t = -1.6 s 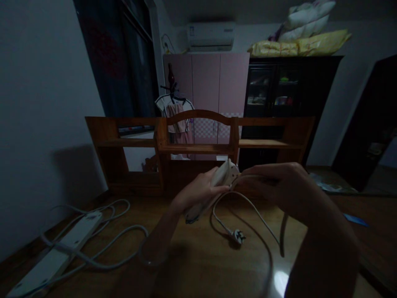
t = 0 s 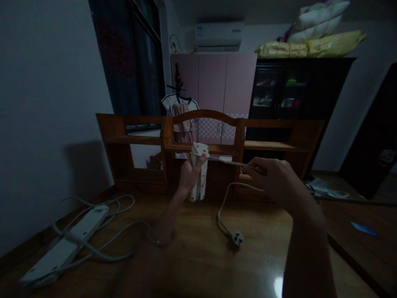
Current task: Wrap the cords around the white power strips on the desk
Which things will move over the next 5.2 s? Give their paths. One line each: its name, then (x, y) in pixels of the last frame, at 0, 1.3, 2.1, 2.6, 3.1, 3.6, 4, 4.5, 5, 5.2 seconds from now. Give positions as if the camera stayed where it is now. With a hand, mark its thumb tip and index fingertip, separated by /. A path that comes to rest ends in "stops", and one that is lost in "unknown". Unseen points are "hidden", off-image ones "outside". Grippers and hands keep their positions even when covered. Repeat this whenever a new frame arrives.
white power strip with cream cord: (198, 172) (254, 206) (239, 182) (224, 165) (206, 172) (206, 173) (212, 167) (219, 165) (209, 162) (201, 161)
left hand: (206, 155)/(204, 156) (276, 230)/(265, 206) (247, 196)/(240, 167) (242, 177)/(228, 153) (209, 155)/(213, 158) (213, 157)/(212, 157) (223, 168)/(212, 153) (227, 172)/(211, 148) (216, 168)/(203, 147) (208, 167)/(195, 149)

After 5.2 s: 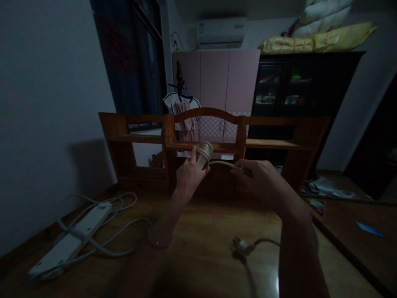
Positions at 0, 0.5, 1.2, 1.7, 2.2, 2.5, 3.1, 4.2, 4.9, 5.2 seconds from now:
white power strip with cream cord: (202, 159) (222, 182) (226, 163) (204, 167) (209, 172) (210, 168) (219, 166) (218, 172) (225, 179) (249, 202)
left hand: (209, 165)/(196, 147) (219, 182)/(231, 172) (230, 173)/(220, 148) (214, 158)/(212, 155) (220, 163)/(216, 158) (219, 164)/(210, 156) (227, 173)/(222, 146) (208, 182)/(217, 162) (212, 187)/(232, 165) (231, 208)/(253, 186)
right hand: (236, 171)/(236, 177) (241, 164)/(238, 164) (243, 163)/(239, 169) (239, 158)/(237, 161) (234, 163)/(234, 168) (229, 168)/(228, 172) (238, 164)/(234, 168) (238, 171)/(236, 175) (245, 174)/(249, 174) (264, 186)/(267, 183)

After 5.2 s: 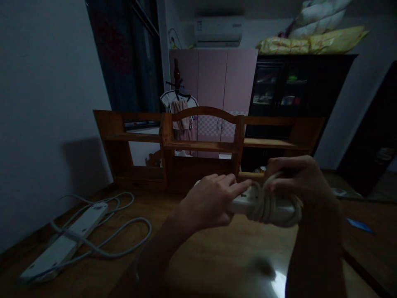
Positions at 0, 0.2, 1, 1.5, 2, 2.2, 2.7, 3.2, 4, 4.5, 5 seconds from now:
white power strip with cream cord: (248, 201) (275, 229) (199, 149) (193, 156) (201, 158) (211, 162) (224, 165) (222, 161) (201, 159) (209, 155) (214, 159)
left hand: (230, 207)/(251, 185) (247, 227)/(258, 210) (218, 156)/(204, 143) (208, 154)/(207, 156) (213, 154)/(212, 154) (223, 161)/(220, 156) (236, 170)/(230, 160) (235, 171)/(225, 156) (211, 153)/(208, 154) (219, 160)/(206, 152) (219, 168)/(202, 149)
right hand: (263, 185)/(266, 182) (270, 188)/(262, 186) (228, 163)/(224, 170) (232, 154)/(231, 161) (234, 160)/(234, 168) (236, 161)/(243, 172) (238, 169)/(249, 178) (237, 168)/(248, 181) (235, 163)/(232, 168) (235, 165)/(232, 169) (231, 170)/(225, 172)

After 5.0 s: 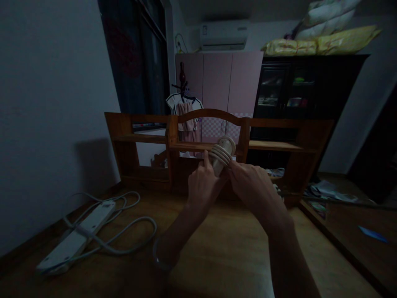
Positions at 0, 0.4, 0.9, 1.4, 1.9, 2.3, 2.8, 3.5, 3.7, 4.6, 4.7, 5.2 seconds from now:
white power strip with cream cord: (220, 161) (223, 169) (218, 167) (218, 172) (224, 183) (242, 192) (241, 184) (243, 188) (251, 190) (262, 202) (260, 198) (237, 176)
left hand: (224, 170)/(207, 150) (229, 177)/(218, 160) (223, 177)/(213, 156) (221, 178)/(218, 156) (218, 184)/(226, 172) (236, 186)/(243, 180) (235, 183)/(244, 174) (234, 185)/(245, 176) (242, 186)/(253, 176) (252, 198)/(271, 184) (256, 202)/(264, 176) (248, 177)/(245, 174)
right hand: (237, 173)/(231, 174) (235, 182)/(230, 183) (243, 181)/(242, 185) (245, 196)/(242, 193) (242, 188)/(243, 178) (252, 174)/(256, 173) (249, 193)/(254, 188) (252, 175)/(260, 171) (258, 167)/(267, 168) (261, 167)/(260, 171) (259, 165)/(258, 169) (260, 154)/(252, 168)

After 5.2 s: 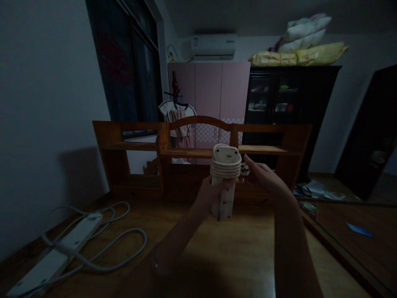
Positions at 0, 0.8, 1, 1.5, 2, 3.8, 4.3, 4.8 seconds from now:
white power strip with cream cord: (225, 180) (218, 180) (216, 177) (223, 186) (252, 228) (246, 222) stops
white power strip with blue sockets: (61, 252) (61, 252) (61, 252) (61, 252) (61, 252) (61, 252) (63, 241) (65, 228)
left hand: (234, 182)/(232, 178) (226, 174)/(229, 174) (225, 173)/(224, 171) (230, 177)/(228, 176) (263, 224)/(243, 210) (113, 223)/(103, 221) unknown
right hand: (245, 159)/(239, 173) (235, 164)/(236, 168) (227, 169)/(229, 162) (227, 172)/(229, 170) (248, 208)/(257, 217) (264, 207)/(263, 203) (266, 206)/(264, 206) (269, 199)/(267, 200)

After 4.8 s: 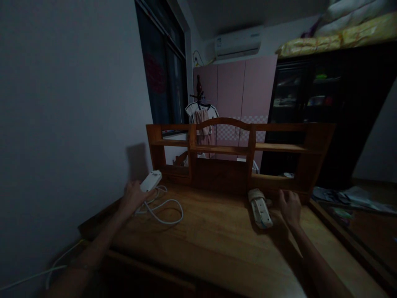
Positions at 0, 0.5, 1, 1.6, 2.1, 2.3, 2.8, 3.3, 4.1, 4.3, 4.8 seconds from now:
white power strip with blue sockets: (141, 190) (200, 151) (208, 164) (193, 157) (189, 157) (196, 156) (216, 161) (229, 168) (221, 153) (216, 151) (218, 152)
left hand: (154, 188)/(142, 184) (208, 147)/(201, 146) (213, 153)/(208, 151) (190, 142)/(202, 144) (186, 147)/(193, 147) (198, 141)/(208, 146) (228, 161)/(226, 150) (237, 183)/(239, 161) (227, 161)/(221, 142) (220, 159)/(212, 142) (222, 159)/(213, 142)
right hand: (280, 190)/(280, 192) (198, 182)/(205, 186) (222, 159)/(222, 166) (236, 156)/(234, 160) (206, 174)/(205, 159) (217, 166)/(214, 170) (248, 154)/(248, 154) (248, 150)/(249, 152) (240, 152)/(238, 154) (234, 159)/(232, 160) (234, 162)/(233, 164)

